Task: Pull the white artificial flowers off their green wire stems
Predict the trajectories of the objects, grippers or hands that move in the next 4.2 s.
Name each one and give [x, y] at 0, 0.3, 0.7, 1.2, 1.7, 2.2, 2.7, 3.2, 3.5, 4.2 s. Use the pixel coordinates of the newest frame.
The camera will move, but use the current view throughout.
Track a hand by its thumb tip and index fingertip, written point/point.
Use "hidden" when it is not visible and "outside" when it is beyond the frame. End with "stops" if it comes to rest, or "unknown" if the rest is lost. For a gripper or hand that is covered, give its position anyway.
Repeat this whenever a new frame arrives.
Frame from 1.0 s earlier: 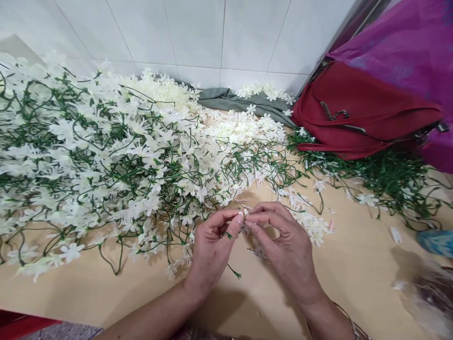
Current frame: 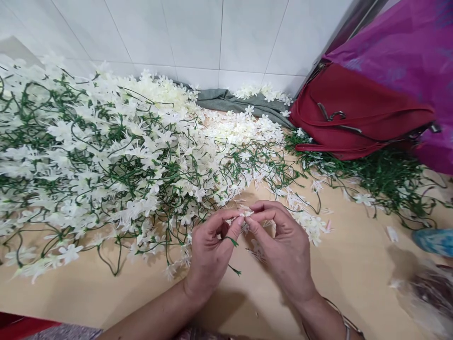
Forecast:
green wire stem: [232, 266] [234, 272] [231, 273] [230, 273] [234, 265] [237, 231] [236, 245] [244, 228] [244, 229] [240, 224]
white artificial flower: [246, 213] [246, 214] [246, 216] [248, 219] [273, 218] [258, 232] [265, 217] [254, 222] [253, 223] [245, 221]
left hand: [240, 220]/[244, 216] [241, 223]/[243, 224] [243, 223]/[243, 224] [242, 224]/[246, 223] [246, 220]/[241, 224] [246, 227]/[247, 224] [238, 216]/[246, 213] [245, 221]/[248, 218] [245, 223]/[248, 221] [240, 221]/[243, 227]
right hand: [249, 216]/[249, 223] [250, 218]/[253, 226] [250, 221]/[250, 227] [252, 217]/[249, 216] [271, 216]/[270, 221] [256, 229]/[260, 233] [266, 215]/[266, 219] [254, 220]/[257, 226] [253, 223]/[255, 226] [243, 219]/[247, 227]

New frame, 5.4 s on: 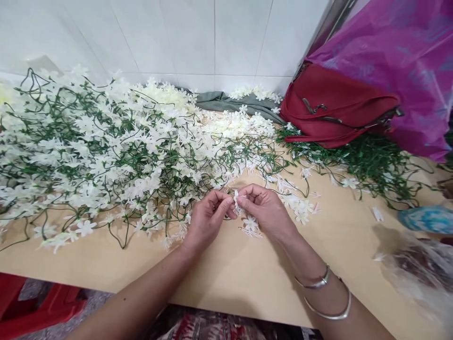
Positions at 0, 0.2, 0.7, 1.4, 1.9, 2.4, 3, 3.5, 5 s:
small white plastic stamen: hidden hidden [240, 188] [249, 177] [252, 178] [233, 193] [233, 190] hidden [242, 189]
left hand: [234, 197]/[230, 205] [234, 196]/[231, 205] [224, 191]/[222, 187] [219, 194]/[223, 178] [224, 196]/[229, 183] [231, 196]/[233, 194] [230, 197]/[236, 194] [228, 190]/[234, 179] [229, 188]/[228, 181]
right hand: [234, 196]/[239, 200] [234, 195]/[239, 200] [245, 184]/[247, 187] [255, 183]/[252, 188] [257, 181]/[255, 185] [236, 197]/[237, 201] [238, 194]/[236, 192] [243, 177]/[239, 182] [241, 189]/[246, 190]

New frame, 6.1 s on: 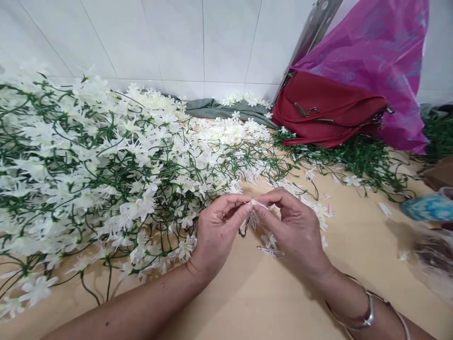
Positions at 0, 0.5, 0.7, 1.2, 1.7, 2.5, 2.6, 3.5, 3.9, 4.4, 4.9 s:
white artificial flower: [253, 203] [255, 202] [255, 200] [251, 198] [250, 199] [252, 196] [255, 198] [268, 197] [254, 214] [274, 189] [272, 203]
left hand: [253, 206]/[251, 202] [250, 205]/[249, 207] [249, 204]/[249, 207] [246, 199]/[247, 202] [245, 200]/[246, 203] [248, 201]/[250, 206] [249, 203]/[251, 207] [235, 194]/[242, 198] [238, 193]/[240, 196] [260, 218]/[268, 195] [262, 216]/[261, 198]
right hand: [255, 204]/[255, 204] [257, 203]/[261, 208] [255, 202]/[262, 208] [253, 202]/[263, 210] [257, 202]/[259, 208] [255, 202]/[256, 209] [256, 201]/[256, 207] [265, 194]/[266, 196] [250, 212]/[254, 214] [275, 188]/[279, 189] [272, 202]/[280, 205]

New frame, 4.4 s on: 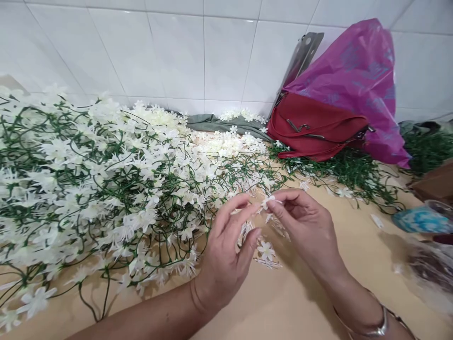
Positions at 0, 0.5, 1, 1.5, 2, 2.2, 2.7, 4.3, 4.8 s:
white artificial flower: hidden [235, 235] [267, 254] [269, 247] [268, 247] [265, 244] [263, 244] hidden hidden
white artificial flower: [268, 201] [265, 215] [292, 190] [262, 217] [258, 218] [255, 218] [252, 220] hidden hidden
left hand: [255, 229]/[261, 207] [256, 228]/[256, 210] [257, 223]/[258, 218] [253, 223]/[254, 224] [253, 223]/[253, 227] [250, 222]/[251, 229] [247, 221]/[250, 228] [208, 181]/[188, 146] [172, 182]/[150, 131]
right hand: [269, 200]/[273, 201] [265, 214]/[272, 217] [287, 190]/[293, 193] [260, 215]/[262, 219] [256, 217]/[260, 221] [253, 218]/[257, 221] [250, 218]/[254, 221] [268, 196]/[270, 199] [264, 242]/[267, 245]

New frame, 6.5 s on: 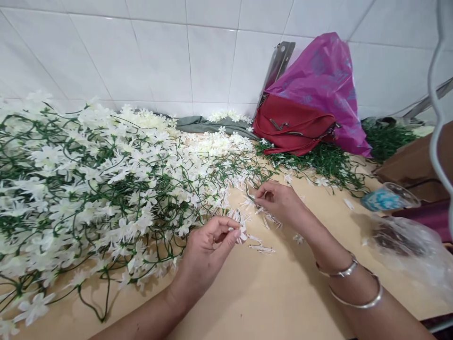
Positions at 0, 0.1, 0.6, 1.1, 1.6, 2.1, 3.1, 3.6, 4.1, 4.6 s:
white artificial flower: [241, 232] [237, 226] [224, 215] [228, 217] [228, 213] [229, 212] [229, 211] [230, 211] [237, 208] [294, 172]
left hand: [238, 229]/[238, 227] [236, 227]/[234, 220] [224, 214]/[225, 214] [227, 217]/[229, 216] [229, 217]/[227, 212] [229, 216]/[228, 217] [228, 214]/[228, 215] [229, 216]/[230, 216] [232, 221]/[236, 220] [260, 209]/[265, 205]
right hand: [256, 197]/[258, 200] [252, 195]/[256, 198] [246, 201]/[242, 200] [234, 218]/[236, 216] [233, 213]/[231, 207] [229, 213]/[233, 207] [231, 214]/[226, 204] [228, 213]/[229, 213] [238, 205]/[242, 209] [292, 170]/[301, 172]

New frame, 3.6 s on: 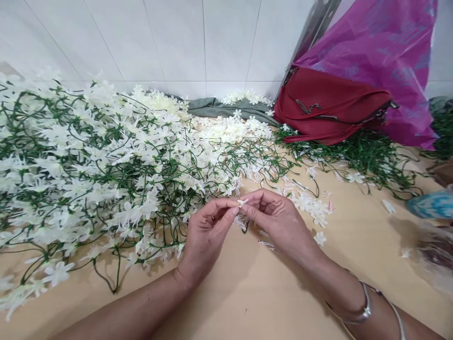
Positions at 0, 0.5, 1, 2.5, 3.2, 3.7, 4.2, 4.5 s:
white artificial flower: [241, 203] [248, 201] [320, 162] [257, 211] [257, 211] [253, 211] [250, 212] [248, 211]
green wire stem: hidden hidden hidden [241, 209] [243, 211] [244, 216] stops
left hand: [240, 209]/[241, 208] [243, 214]/[248, 213] [276, 204]/[283, 199] [243, 210]/[244, 213] [244, 210]/[245, 216] [246, 212]/[246, 220] [245, 214]/[246, 225] [245, 214]/[245, 225]
right hand: [239, 205]/[240, 204] [251, 198]/[255, 202] [321, 161]/[332, 164] [254, 211]/[258, 211] [255, 210]/[258, 211] [249, 210]/[254, 214] [249, 212]/[253, 217] [246, 212]/[253, 218]

